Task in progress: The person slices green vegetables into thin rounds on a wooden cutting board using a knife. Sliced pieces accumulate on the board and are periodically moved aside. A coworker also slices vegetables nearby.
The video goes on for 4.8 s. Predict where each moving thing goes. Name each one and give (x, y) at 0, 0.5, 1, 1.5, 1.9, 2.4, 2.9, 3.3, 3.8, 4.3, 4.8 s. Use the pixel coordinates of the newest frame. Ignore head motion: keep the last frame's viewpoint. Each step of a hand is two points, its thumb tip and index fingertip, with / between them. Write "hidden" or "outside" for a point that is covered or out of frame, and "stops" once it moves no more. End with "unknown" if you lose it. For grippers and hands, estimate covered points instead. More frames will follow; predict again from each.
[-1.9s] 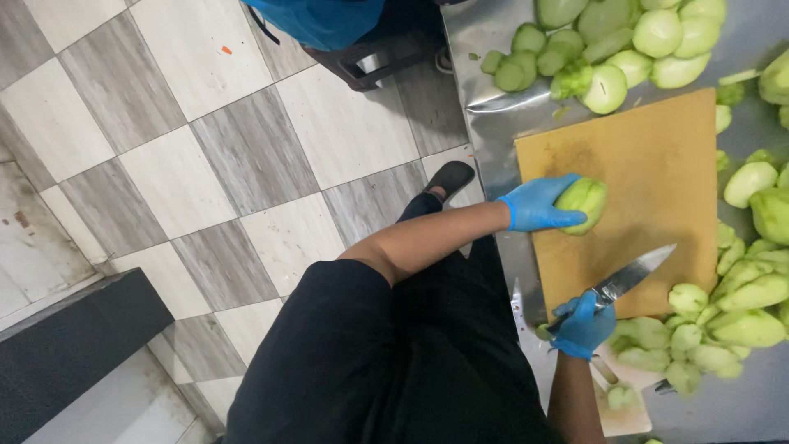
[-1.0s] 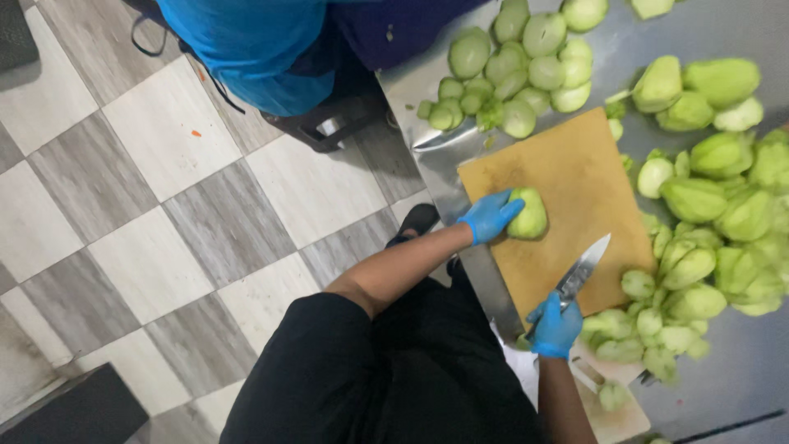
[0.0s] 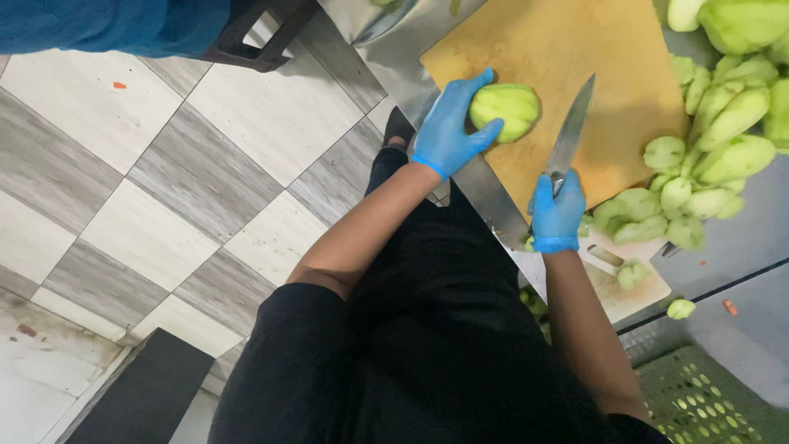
steel kitchen knife: (566, 148) (562, 144) (564, 145) (558, 142) (563, 143) (518, 132) (555, 132) (599, 154) (549, 121) (537, 127) (577, 153)
peeled green chayote: (504, 112) (498, 110) (494, 121) (499, 118) (537, 119) (519, 111) (529, 131) (531, 89) (533, 88) (529, 87) (525, 86)
chayote end piece: hidden hidden hidden hidden hidden hidden (586, 120) (625, 170) (618, 171) stops
left hand: (500, 124)/(488, 71) (473, 104)/(467, 78) (487, 123)/(479, 79) (503, 152)/(526, 75) (544, 135)/(553, 75) (517, 117)/(525, 72) (523, 144)/(565, 103) (535, 73)/(522, 48) (560, 90)/(531, 50) (557, 92)/(526, 49) (546, 87)/(526, 49)
right hand: (542, 176)/(547, 182) (541, 172)/(542, 176) (543, 173)/(543, 174) (538, 170)/(539, 172) (537, 176)/(547, 176) (504, 168)/(511, 174) (536, 162)/(541, 166) (565, 175)/(567, 179) (530, 152)/(536, 158) (519, 153)/(526, 159) (555, 167)/(559, 174)

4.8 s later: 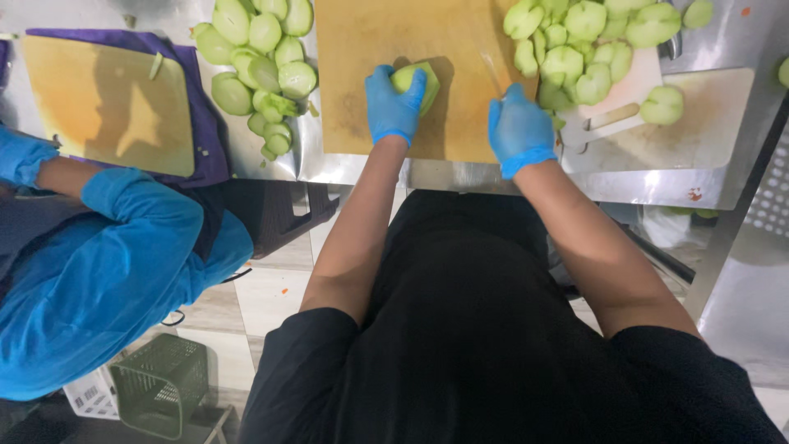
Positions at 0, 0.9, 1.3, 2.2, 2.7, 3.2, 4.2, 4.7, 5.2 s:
steel kitchen knife: (497, 76) (447, 93) (440, 103) (438, 103) (434, 99) (437, 93) (430, 107) (426, 109) (427, 115)
left hand: (422, 74)/(393, 71) (422, 78)/(392, 79) (421, 79)/(391, 82) (406, 81)/(385, 79) (406, 78)/(388, 80) (404, 76)/(386, 77) (391, 81)/(387, 81) (390, 83)/(383, 81) (392, 88)/(385, 85)
right hand: (492, 103)/(506, 101) (455, 121)/(472, 112) (449, 125)/(464, 120) (448, 127)/(462, 126) (447, 124)/(462, 123) (449, 122)/(461, 123) (442, 126)/(454, 125) (432, 128)/(450, 122) (438, 131)/(451, 122)

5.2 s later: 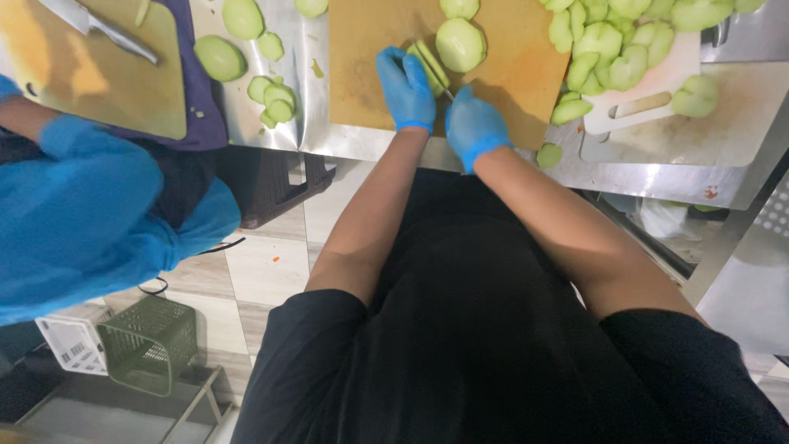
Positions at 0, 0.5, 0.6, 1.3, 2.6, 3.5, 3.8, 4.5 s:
steel kitchen knife: (443, 86) (437, 87) (434, 91) (431, 65) (438, 96) (452, 89) (571, 93) (548, 88)
peeled green chayote: (423, 69) (425, 66) (425, 66) (428, 65) (430, 64) (435, 51) (429, 50) (374, 27)
left hand: (409, 53)/(401, 49) (402, 52)/(398, 47) (400, 51)/(399, 50) (409, 64)/(403, 50) (402, 57)/(411, 64) (430, 55)/(411, 55) (487, 73)/(488, 13) (394, 43)/(385, 10)
right hand: (453, 105)/(467, 95) (441, 107)/(460, 100) (440, 109)/(459, 104) (444, 99)/(458, 93) (439, 113)/(460, 98) (469, 130)/(480, 127) (565, 139)/(576, 137) (549, 124)/(563, 122)

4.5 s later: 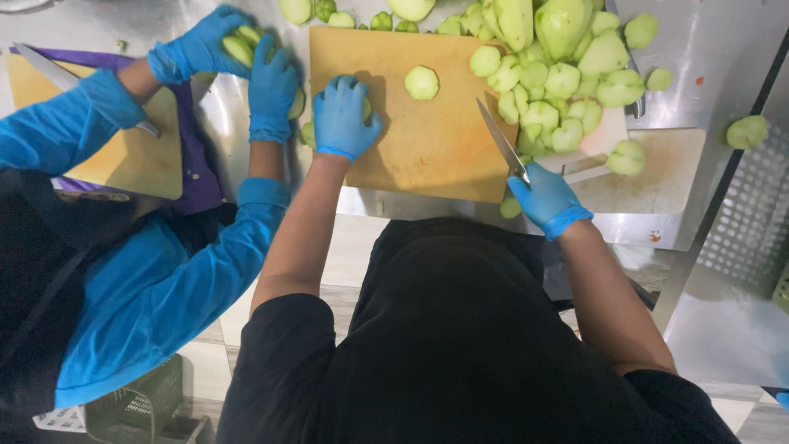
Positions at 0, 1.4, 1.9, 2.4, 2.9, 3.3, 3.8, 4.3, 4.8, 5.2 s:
steel kitchen knife: (507, 150) (534, 127) (515, 131) (496, 135) (451, 141) (430, 134) (428, 124) (455, 112) (457, 111) (446, 119)
peeled green chayote: (351, 109) (264, 117) (264, 117) (264, 117) (264, 117) hidden hidden hidden hidden hidden
peeled green chayote: hidden hidden outside (418, 122) (425, 144) (425, 136) (418, 127) (417, 134) (420, 115) (401, 125)
left hand: (371, 115)/(362, 90) (359, 44)/(359, 25) outside (426, 141)/(412, 86) (436, 162)/(413, 119) (431, 150)/(415, 106) (427, 118)/(403, 102) (426, 121)/(404, 104) (435, 114)/(422, 89) (416, 124)/(386, 93)
right hand: (510, 182)/(523, 179) (530, 151)/(540, 156) (490, 139)/(502, 141) (498, 165)/(508, 160) (459, 179)/(469, 172) (454, 175)/(463, 163) (447, 154)/(455, 148) (462, 141)/(474, 132) (453, 134)/(472, 128) (442, 144)/(454, 126)

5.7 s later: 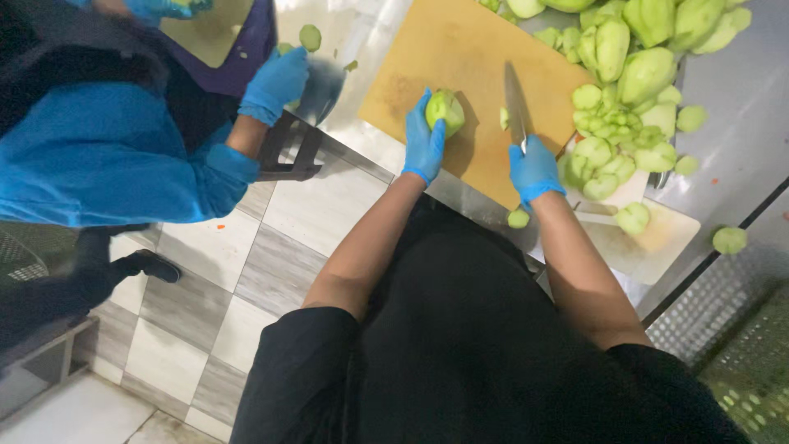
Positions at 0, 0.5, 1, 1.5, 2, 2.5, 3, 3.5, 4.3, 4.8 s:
steel kitchen knife: (518, 118) (542, 103) (548, 99) (473, 132) (492, 129) (498, 110) (503, 128) (468, 127) (466, 126) (469, 114)
peeled green chayote: (444, 112) (456, 126) (453, 129) (455, 127) (466, 113) (469, 114) (461, 111) stops
small chayote scrap: (504, 118) (535, 87) (544, 85) (553, 82) stops
left hand: (450, 113)/(426, 81) (454, 121)/(443, 102) (448, 124)/(440, 104) (462, 132)/(443, 102) (484, 130)/(453, 92) (477, 109)/(462, 101) (470, 107)/(451, 80) (457, 106)/(443, 96) (452, 107)/(439, 104) (452, 98)/(437, 94)
right hand: (508, 142)/(518, 146) (524, 131)/(532, 130) (533, 131)/(540, 136) (477, 164)/(487, 158) (485, 145)/(496, 139) (494, 136)/(507, 141) (503, 156)/(514, 152) (475, 161)/(485, 151) (473, 150)/(488, 146) (478, 136)/(489, 129)

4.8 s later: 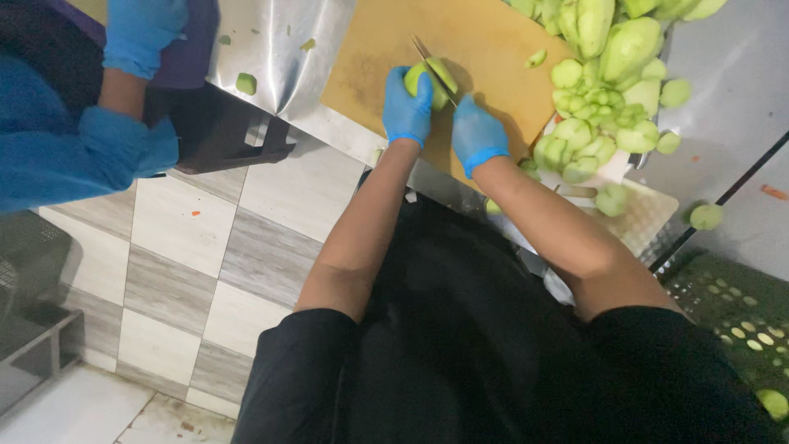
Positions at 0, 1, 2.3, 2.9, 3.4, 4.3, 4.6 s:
steel kitchen knife: (445, 86) (433, 98) (437, 93) (428, 103) (437, 99) (440, 85) (429, 106)
left hand: (425, 72)/(408, 67) (414, 78)/(411, 74) (413, 87)/(407, 77) (415, 85)/(405, 76) (417, 90)/(407, 80) stops
right hand: (456, 111)/(467, 103) (447, 126)/(463, 112) (456, 121)/(464, 113) (440, 129)/(457, 122) (449, 130)/(461, 121) (444, 118)/(454, 117) (440, 135)/(450, 128)

